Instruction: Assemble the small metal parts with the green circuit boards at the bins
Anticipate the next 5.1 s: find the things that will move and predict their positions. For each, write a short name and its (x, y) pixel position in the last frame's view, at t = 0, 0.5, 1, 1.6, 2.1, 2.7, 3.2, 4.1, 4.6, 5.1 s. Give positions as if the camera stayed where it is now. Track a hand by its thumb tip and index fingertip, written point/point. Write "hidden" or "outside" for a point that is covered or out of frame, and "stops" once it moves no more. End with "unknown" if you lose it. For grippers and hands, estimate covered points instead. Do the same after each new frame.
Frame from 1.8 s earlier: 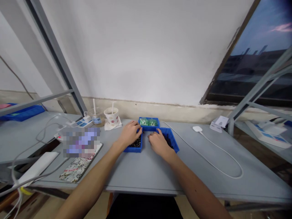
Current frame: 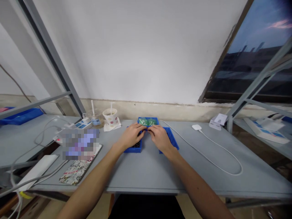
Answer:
left hand: (145, 131)/(147, 130) (145, 131)/(146, 133) (144, 130)/(145, 133) (144, 131)/(145, 134) (144, 132)/(145, 134) (146, 132)/(147, 134) (134, 127)/(138, 123) (136, 129)/(140, 126) stops
right hand: (149, 131)/(147, 132) (149, 128)/(146, 129) (147, 130)/(146, 129) (148, 129)/(146, 131) (147, 131)/(145, 131) (148, 130)/(147, 132) (162, 120)/(163, 127) (147, 136)/(143, 135) (146, 136)/(145, 136) (147, 137)/(145, 138)

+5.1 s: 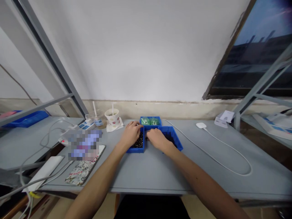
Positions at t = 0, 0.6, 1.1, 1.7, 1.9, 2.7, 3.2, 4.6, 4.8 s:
small dark green circuit board: (146, 137) (147, 138) (148, 136) (148, 127) stops
left hand: (140, 128)/(143, 127) (143, 129)/(147, 129) (144, 130)/(149, 129) (147, 130)/(151, 124) (148, 130)/(150, 128) (147, 130)/(148, 131) stops
right hand: (150, 137)/(148, 138) (150, 139)/(149, 141) (155, 139)/(150, 140) (155, 131)/(146, 127) (154, 131)/(145, 128) (151, 130)/(149, 130) (150, 130)/(149, 130) (151, 129)/(148, 129) (151, 130)/(147, 129)

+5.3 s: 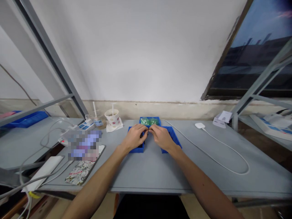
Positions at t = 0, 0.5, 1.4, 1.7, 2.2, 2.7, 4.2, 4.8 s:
small dark green circuit board: hidden hidden hidden (149, 143) (147, 151) (151, 147) (148, 129) (147, 129)
left hand: (148, 131)/(148, 134) (148, 132)/(149, 134) (142, 124)/(142, 127) (143, 125)/(143, 127) (144, 127)/(144, 129) (144, 127)/(144, 129) (147, 131)/(147, 133) (147, 131)/(147, 134)
right hand: (150, 130)/(149, 133) (150, 131)/(151, 135) (150, 142)/(147, 144) (149, 142)/(146, 143) (150, 144)/(147, 144) (149, 153)/(151, 151) (149, 130)/(148, 130) (149, 130)/(147, 131)

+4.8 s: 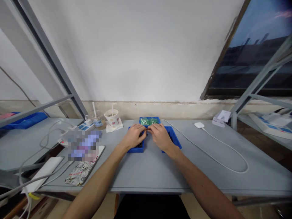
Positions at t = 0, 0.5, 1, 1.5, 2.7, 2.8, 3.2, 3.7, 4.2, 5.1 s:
small dark green circuit board: hidden hidden hidden hidden hidden hidden (148, 139) (146, 133) (148, 127) (146, 128)
left hand: (146, 131)/(146, 134) (147, 131)/(146, 135) (147, 131)/(147, 135) (147, 130)/(146, 134) (140, 126)/(139, 130) (139, 126)/(138, 130) (141, 125)/(140, 129) (143, 127)/(145, 127) (146, 130)/(148, 131) (146, 130)/(147, 132)
right hand: (149, 130)/(147, 131) (149, 129)/(148, 133) (148, 130)/(147, 133) (149, 129)/(147, 131) (150, 140)/(145, 137) (150, 141)/(144, 138) (151, 141)/(148, 142) (151, 135)/(146, 137) (149, 129)/(149, 126) (150, 129)/(147, 130)

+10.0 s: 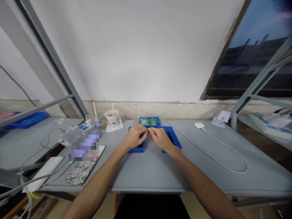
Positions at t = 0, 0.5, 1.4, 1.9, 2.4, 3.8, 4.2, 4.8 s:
left hand: (147, 132)/(147, 136) (146, 130)/(147, 133) (147, 131)/(147, 134) (147, 131)/(147, 134) (141, 128)/(141, 131) stops
right hand: (149, 129)/(152, 137) (150, 130)/(147, 130) (149, 129)/(149, 133) (149, 130)/(149, 134) (166, 118)/(166, 125) (148, 139)/(148, 134) (148, 141)/(148, 135) (149, 144)/(149, 138)

